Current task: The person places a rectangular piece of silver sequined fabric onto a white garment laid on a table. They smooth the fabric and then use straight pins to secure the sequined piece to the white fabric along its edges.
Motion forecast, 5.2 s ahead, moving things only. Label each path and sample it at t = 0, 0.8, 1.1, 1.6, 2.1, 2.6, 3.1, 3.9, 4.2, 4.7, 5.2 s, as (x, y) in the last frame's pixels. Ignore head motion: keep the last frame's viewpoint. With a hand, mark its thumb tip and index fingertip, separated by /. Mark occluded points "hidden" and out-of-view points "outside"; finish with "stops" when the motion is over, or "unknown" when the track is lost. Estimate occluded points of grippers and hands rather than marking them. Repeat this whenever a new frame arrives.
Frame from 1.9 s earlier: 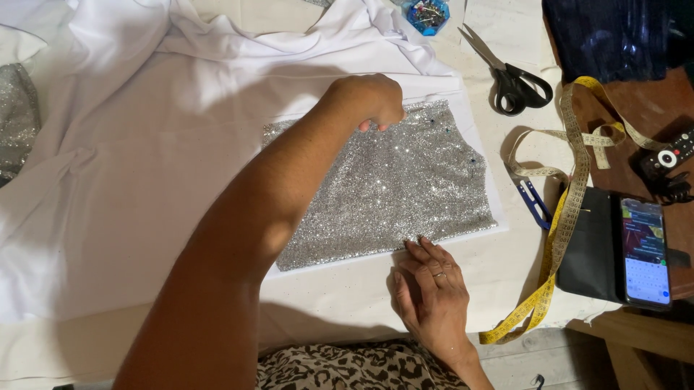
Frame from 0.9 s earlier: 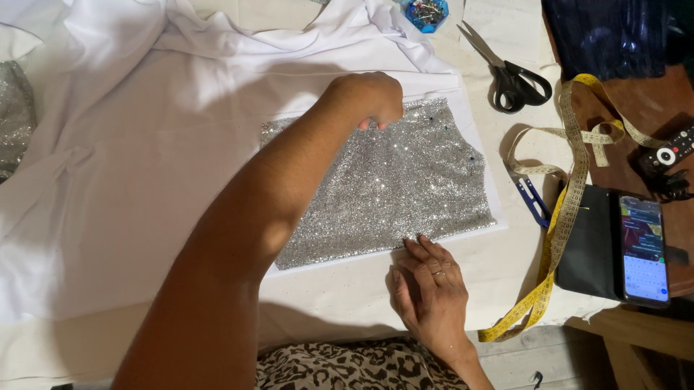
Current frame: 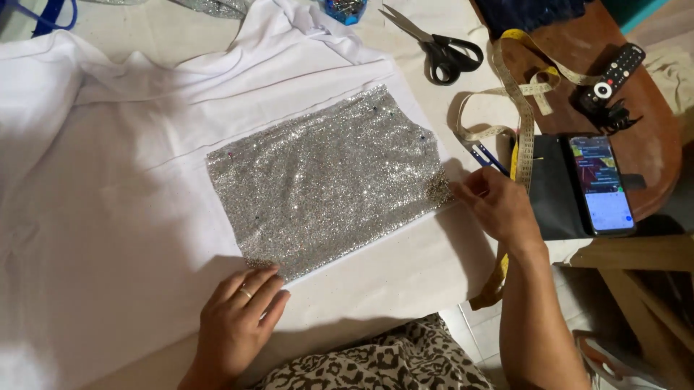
silver sequined fabric piece: (325, 182) (330, 180) (330, 181) (330, 180) (329, 181) (332, 184) (340, 186) (337, 187) (336, 192) (334, 198) (339, 199)
left hand: (288, 290)/(281, 280) (280, 281)/(283, 277) (275, 280)/(279, 275) (262, 277)/(274, 273) (261, 280)/(270, 277) (242, 284)/(257, 261) (210, 162)/(204, 154) (214, 163)/(212, 152) (220, 167)/(208, 152) (268, 127)/(265, 110) (331, 125)/(329, 113)
right hand: (454, 185)/(466, 193) (457, 188)/(466, 189) (459, 187)/(467, 188) (453, 191)/(461, 189) (454, 188)/(461, 190) (454, 180)/(463, 181) (386, 103)/(401, 91) (389, 117)/(386, 107) (397, 132)/(385, 120) (394, 144)/(383, 145) (401, 95)/(395, 84)

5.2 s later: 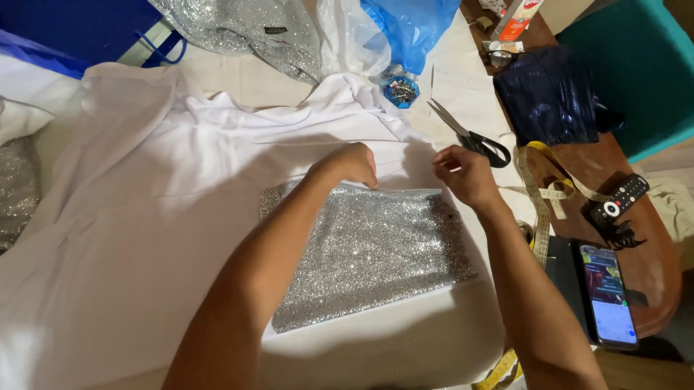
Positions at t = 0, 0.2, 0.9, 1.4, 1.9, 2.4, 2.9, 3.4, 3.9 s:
left hand: (374, 187)/(373, 177) (368, 190)/(375, 177) (359, 168)/(371, 170) (358, 165)/(367, 163) (356, 164)/(365, 161) (362, 161)/(364, 161) (306, 196)/(303, 186) (283, 199)/(276, 186) (267, 202)/(259, 188)
right hand: (437, 174)/(433, 165) (427, 165)/(424, 154) (434, 157)/(435, 149) (377, 180)/(372, 169) (373, 184)/(372, 178) (381, 189)/(382, 185) (404, 184)/(404, 169) (415, 175)/(417, 161) (440, 162)/(434, 153)

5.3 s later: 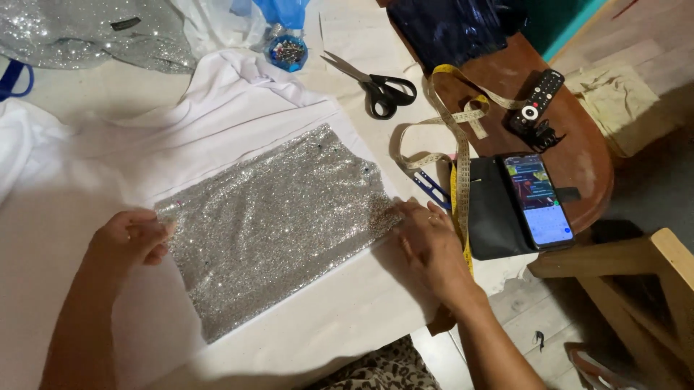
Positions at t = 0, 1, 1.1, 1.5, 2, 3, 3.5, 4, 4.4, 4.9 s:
silver sequined fabric piece: (276, 227) (259, 228) (252, 231) (256, 231) (282, 218) (282, 212) (283, 212) (283, 211) stops
white garment: (103, 244) (177, 154) (183, 153) (177, 160) (179, 166) (182, 165) (181, 165) (181, 165) (140, 195) (130, 205)
left hand: (171, 228)/(157, 220) (179, 260)/(149, 275) (174, 262)/(151, 286) (173, 259)/(151, 257) (305, 193)/(296, 184) (369, 165)/(370, 165) (368, 164)/(368, 168) (369, 162)/(370, 167) (369, 163)/(363, 164) (361, 166)/(369, 159)
right hand: (398, 232)/(394, 201) (374, 157)/(381, 146) (376, 157)/(383, 148) (375, 158)/(383, 149) (376, 157)/(380, 150) (380, 158)/(378, 150) (379, 157)/(378, 150) (379, 156)/(379, 149) (379, 156)/(381, 150) (379, 166)/(379, 152)

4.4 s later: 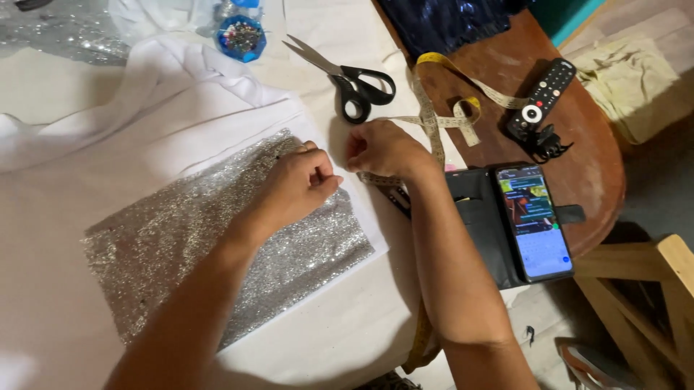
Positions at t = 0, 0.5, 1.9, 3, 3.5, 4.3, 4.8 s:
white garment: (76, 211) (64, 222) (62, 219) stops
right hand: (349, 171)/(353, 163) (349, 183)/(351, 164) (358, 190)/(351, 165) (349, 187)/(351, 163) (345, 186)/(350, 161) (354, 174)/(355, 161) (353, 175)/(355, 162)

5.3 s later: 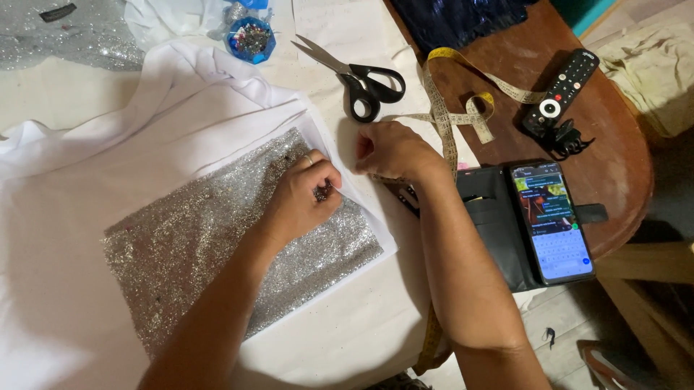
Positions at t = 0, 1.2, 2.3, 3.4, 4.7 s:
silver sequined fabric piece: (242, 241) (241, 241) (243, 242) (239, 258) (232, 263)
white garment: (83, 219) (84, 220) (87, 221) (70, 276) (70, 276)
left hand: (334, 192)/(336, 190) (333, 191)/(329, 189) (333, 191)/(331, 187) (254, 191)/(258, 178) (131, 314)/(142, 311)
right hand: (354, 176)/(361, 160) (343, 173)/(361, 162) (344, 180)/(349, 168) (376, 175)/(375, 163) (337, 231)/(366, 222)

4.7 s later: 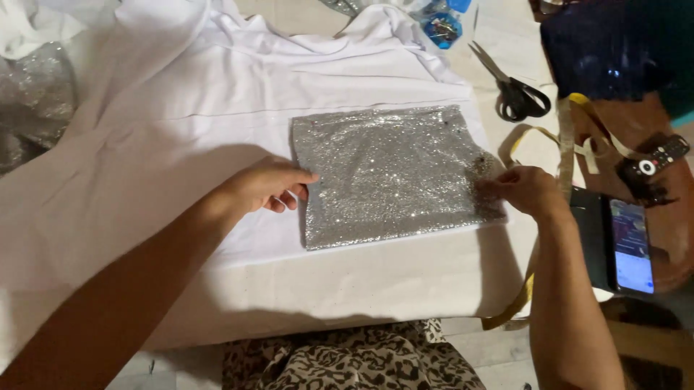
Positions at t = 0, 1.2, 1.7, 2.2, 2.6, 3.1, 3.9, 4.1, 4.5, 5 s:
silver sequined fabric piece: (390, 177) (397, 173) (393, 176) (396, 173) (395, 176) (393, 175) (395, 174) (391, 171) (388, 157) (386, 158)
left hand: (319, 178)/(310, 184) (322, 186)/(319, 135) (312, 194)/(307, 151) (313, 190)/(305, 147) (312, 195)/(302, 159) (319, 219)/(325, 193) (335, 219)/(340, 193) (324, 200)/(333, 195) (313, 184)/(319, 185) (394, 214)/(401, 193)
right hand: (480, 184)/(495, 189) (482, 182)/(474, 162) (488, 183)/(480, 165) (492, 178)/(480, 161) (484, 184)/(476, 171) (479, 185)/(476, 172) (493, 183)/(481, 176) (506, 170)/(489, 164) (489, 169)/(485, 154) (437, 204)/(480, 164)

